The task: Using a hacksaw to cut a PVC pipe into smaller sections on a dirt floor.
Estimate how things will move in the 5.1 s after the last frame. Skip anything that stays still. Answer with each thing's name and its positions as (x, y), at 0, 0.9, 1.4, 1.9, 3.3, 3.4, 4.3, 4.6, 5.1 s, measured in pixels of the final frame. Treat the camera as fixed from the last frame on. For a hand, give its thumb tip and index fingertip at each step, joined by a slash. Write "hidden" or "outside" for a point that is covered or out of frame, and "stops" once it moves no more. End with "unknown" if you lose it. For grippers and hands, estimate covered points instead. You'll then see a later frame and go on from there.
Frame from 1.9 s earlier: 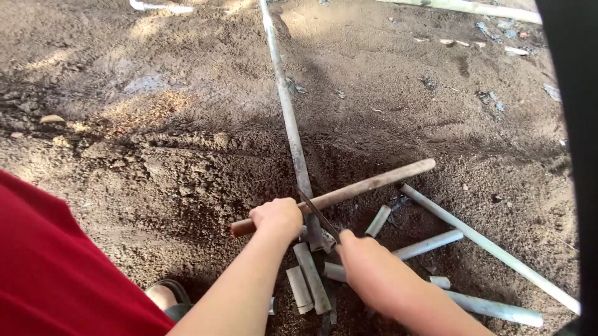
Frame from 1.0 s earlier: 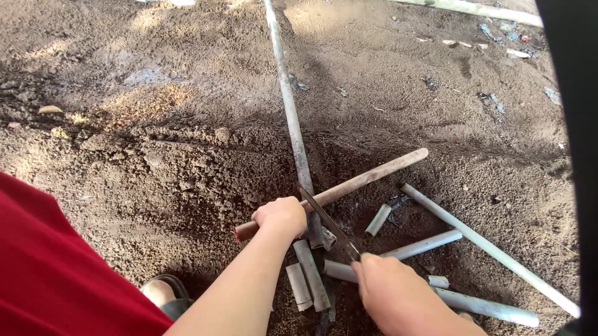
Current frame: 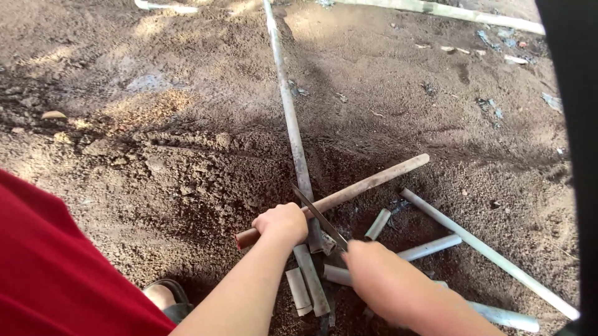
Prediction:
long brownish PVC pipe: (335, 199) (344, 206) (343, 208) (343, 208) (287, 122) (287, 106) (311, 195) (302, 204) (299, 204)
small hand saw: (327, 226) (322, 217) (320, 210) (307, 212) (313, 119) (316, 104) (349, 192) (339, 202) (337, 202)
left hand: (294, 226)/(293, 222) (304, 232)/(302, 227) (316, 222)/(298, 234) (282, 203)/(283, 223) (348, 159)/(346, 152) (351, 140)/(344, 131) (310, 195)/(296, 218) (288, 194)/(279, 208) (283, 197)/(276, 221)
right hand: (344, 261)/(351, 277) (350, 253)/(346, 262) (329, 237)/(335, 257) (313, 238)/(318, 256) (315, 159)/(303, 191) (310, 141)/(305, 173) (349, 195)/(338, 206) (337, 202)/(322, 218) (333, 208)/(318, 220)

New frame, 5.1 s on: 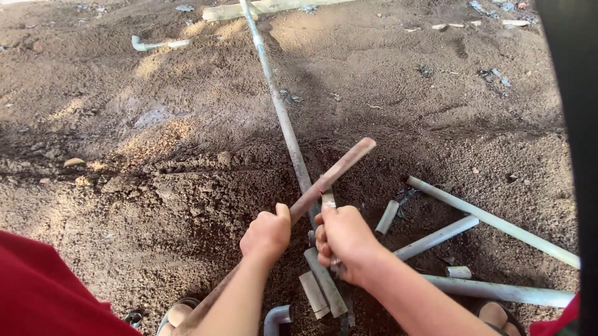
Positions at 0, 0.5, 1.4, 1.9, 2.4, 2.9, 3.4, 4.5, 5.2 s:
long brownish PVC pipe: (299, 208) (293, 216) (302, 221) stops
small hand saw: (329, 201) (391, 168) (315, 229) (333, 242) (327, 234) (334, 240) (328, 233) (322, 226) (329, 232)
left hand: (280, 203)/(280, 228) (277, 233)/(275, 222) (282, 215)/(280, 233) (284, 229)/(289, 235) (284, 230)/(289, 238) (285, 221)/(289, 240) stops
right hand: (326, 207)/(313, 221) (379, 183)/(359, 195) (337, 262)/(337, 262) (391, 291)/(374, 291) (376, 269)/(361, 267) (394, 295)/(376, 286) (387, 281)/(367, 268) (374, 260)/(356, 257) (394, 278)/(370, 268)

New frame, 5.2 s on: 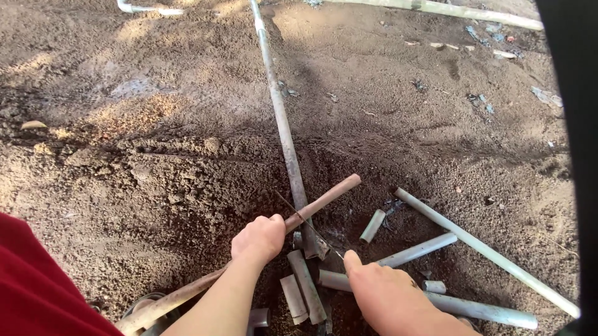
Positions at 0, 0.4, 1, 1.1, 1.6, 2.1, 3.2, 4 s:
small hand saw: (320, 237) (309, 225) (315, 229) (324, 238) (316, 231) (309, 227) (301, 219) (326, 247)
right hand: (382, 290)/(359, 278) (354, 263)/(340, 260) (364, 273)/(349, 269) (386, 298)/(367, 284) (370, 285)/(354, 275) (351, 265)/(339, 265) (334, 259)/(326, 258) (358, 275)/(352, 276)

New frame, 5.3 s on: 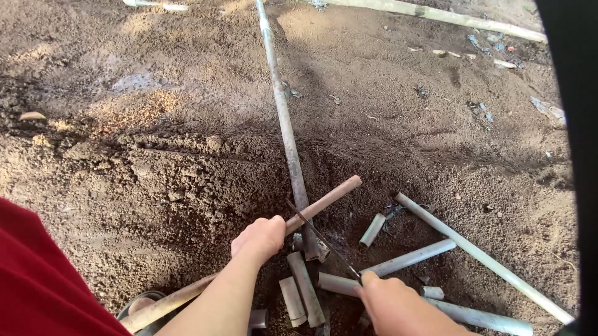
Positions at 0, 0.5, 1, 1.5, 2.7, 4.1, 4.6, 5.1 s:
small hand saw: (333, 248) (321, 238) (324, 240) (321, 242) (309, 224) (328, 248) (303, 218) (309, 225)
left hand: (275, 221)/(278, 240) (276, 220)/(278, 240) (277, 222)/(279, 241) (276, 220)/(280, 241) (277, 218)/(276, 239) (280, 221)/(284, 242) (282, 225)/(286, 248) (282, 226)/(289, 246)
right hand: (372, 311)/(374, 306) (382, 310)/(334, 248) (380, 319)/(339, 251) (370, 310)/(333, 256) (361, 272)/(321, 231) (392, 306)/(343, 265) (345, 258)/(312, 230) (343, 265)/(319, 236)

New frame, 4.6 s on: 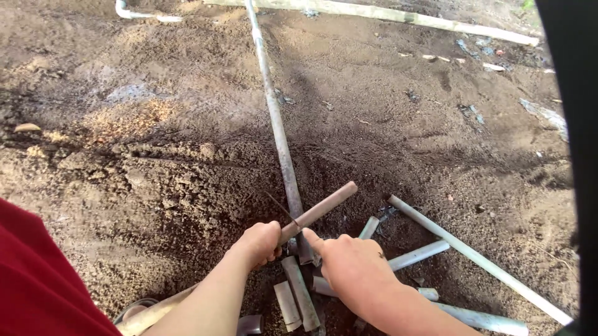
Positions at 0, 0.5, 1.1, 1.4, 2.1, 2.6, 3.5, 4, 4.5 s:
small hand saw: (294, 221) (300, 228) (301, 232) (316, 249) (299, 229) (303, 234) (312, 238) (314, 243) (314, 243)
right hand: (336, 260)/(304, 233) (335, 266)/(311, 239) (337, 273)/(310, 242) (362, 309)/(331, 263) (326, 279)/(307, 239) (354, 283)/(311, 243) (356, 279)/(326, 247) (360, 292)/(328, 256) (351, 284)/(325, 254)

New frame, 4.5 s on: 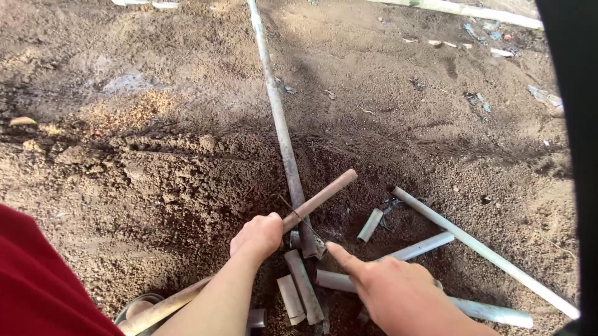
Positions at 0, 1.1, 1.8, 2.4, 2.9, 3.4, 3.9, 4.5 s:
small hand saw: (318, 236) (313, 231) (304, 219) (302, 219) (305, 222) (307, 224) (311, 229) (307, 222)
right hand: (356, 277)/(329, 247) (348, 270)/(324, 242) (333, 251)/(313, 228) (333, 251)/(313, 226) (334, 257)/(314, 231) (334, 255)/(317, 232) (340, 262)/(321, 237) (337, 254)/(317, 230)

